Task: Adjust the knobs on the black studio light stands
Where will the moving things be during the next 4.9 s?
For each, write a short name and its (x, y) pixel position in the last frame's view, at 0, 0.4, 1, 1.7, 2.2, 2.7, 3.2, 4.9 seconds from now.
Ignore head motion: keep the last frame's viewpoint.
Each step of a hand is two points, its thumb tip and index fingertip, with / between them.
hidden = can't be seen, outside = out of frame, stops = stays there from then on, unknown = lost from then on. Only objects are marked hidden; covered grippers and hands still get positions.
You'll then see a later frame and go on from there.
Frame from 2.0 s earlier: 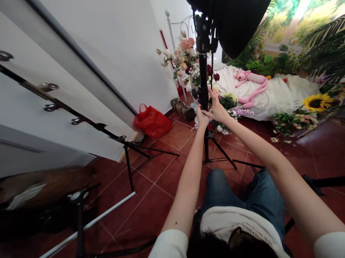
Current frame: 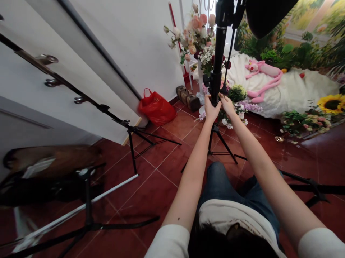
black light stand with dome reflector lamp: (215, 92) (214, 93) (215, 92) (242, 123) stops
black light stand with boxy Zhiyun LED light: (333, 189) (333, 189) (333, 189) (333, 189) (333, 189) outside outside outside
left hand: (220, 100)/(214, 96) (221, 99)/(214, 95) (221, 100)/(214, 97) (227, 123)/(219, 115) outside outside outside outside

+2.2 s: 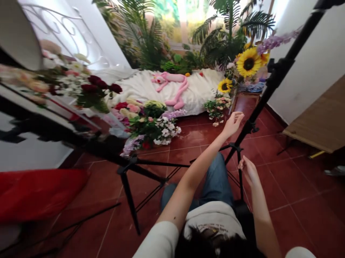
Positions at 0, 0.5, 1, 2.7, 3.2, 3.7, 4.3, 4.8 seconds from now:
black light stand with boxy Zhiyun LED light: (257, 113) (263, 102) (263, 101) (259, 107) (259, 107) (256, 109) stops
left hand: (243, 114)/(243, 114) (262, 103)/(260, 115) (264, 103)/(260, 115) (253, 101)/(260, 117) unknown
right hand: (242, 156)/(243, 164) (255, 144)/(254, 152) (258, 125)/(260, 135) unknown

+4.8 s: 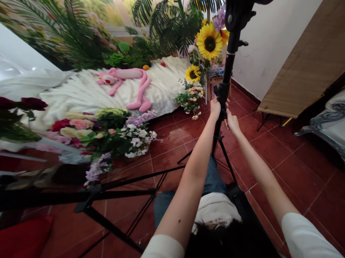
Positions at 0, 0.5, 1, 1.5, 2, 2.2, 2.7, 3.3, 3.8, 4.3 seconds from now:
black light stand with dome reflector lamp: (43, 196) (43, 196) (43, 196) (43, 196) (43, 196) (43, 196) (43, 196) outside outside outside
black light stand with boxy Zhiyun LED light: (223, 96) (223, 96) (223, 95) (223, 95) (224, 95) (224, 96) (194, 147) stops
right hand: (227, 106)/(227, 123) (224, 113)/(228, 117) (224, 115)/(229, 117) (222, 113)/(229, 120) (223, 112)/(229, 119) (222, 112)/(229, 119) (215, 113)/(222, 124) (94, 168)/(116, 165) outside unknown

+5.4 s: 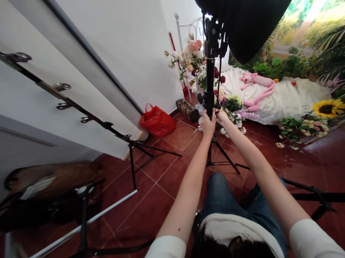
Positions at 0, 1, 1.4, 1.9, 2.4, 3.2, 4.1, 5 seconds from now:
black light stand with dome reflector lamp: (210, 102) (209, 102) (208, 104) (210, 103) (209, 103) (209, 103) (210, 102) (232, 130)
left hand: (214, 112)/(206, 111) (213, 114)/(206, 111) (213, 112)/(207, 111) (213, 112)/(207, 111) (212, 112)/(207, 112) (213, 112)/(207, 111) (213, 112)/(207, 111) (217, 125)/(209, 122)
right hand: (212, 111)/(215, 111) (205, 109)/(209, 112) (206, 82)/(205, 80) (218, 115)/(218, 108) (216, 122)/(215, 111) (215, 103)/(213, 102) (212, 105)/(214, 106) (296, 200)/(292, 198)

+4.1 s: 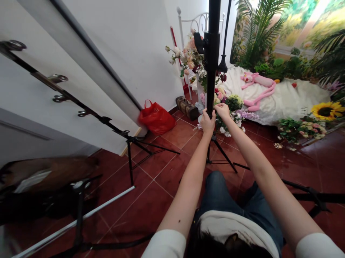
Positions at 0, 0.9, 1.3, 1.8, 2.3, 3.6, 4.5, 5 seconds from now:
black light stand with dome reflector lamp: (210, 100) (232, 130) stops
black light stand with boxy Zhiyun LED light: (332, 198) (332, 198) (332, 198) outside outside outside outside outside
left hand: (213, 111)/(207, 110) (217, 124)/(209, 120) (328, 163)/(323, 154) outside outside outside outside outside
right hand: (212, 103)/(214, 105) (292, 200)/(288, 198) (337, 217)/(329, 213) outside outside outside outside outside

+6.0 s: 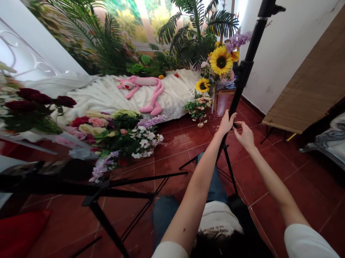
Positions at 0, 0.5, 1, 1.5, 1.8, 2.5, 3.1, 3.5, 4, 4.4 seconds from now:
black light stand with dome reflector lamp: (54, 186) (54, 186) (54, 186) (54, 186) (54, 186) (54, 186) (54, 186) (54, 186) outside outside
left hand: (235, 113)/(234, 113) (236, 113)/(234, 113) (235, 113)/(234, 113) (236, 112)/(234, 113) (236, 112)/(234, 113) (226, 125)/(227, 122) (156, 162)/(157, 161) (51, 185)/(65, 183) outside outside
right hand: (234, 128)/(234, 124) (235, 123)/(236, 126) (234, 129)/(233, 126) (233, 125)/(236, 126) (234, 122)/(239, 126) (236, 122)/(238, 124) (230, 125)/(236, 130) (176, 140)/(184, 139) (77, 175)/(89, 172) (15, 167)/(25, 170)

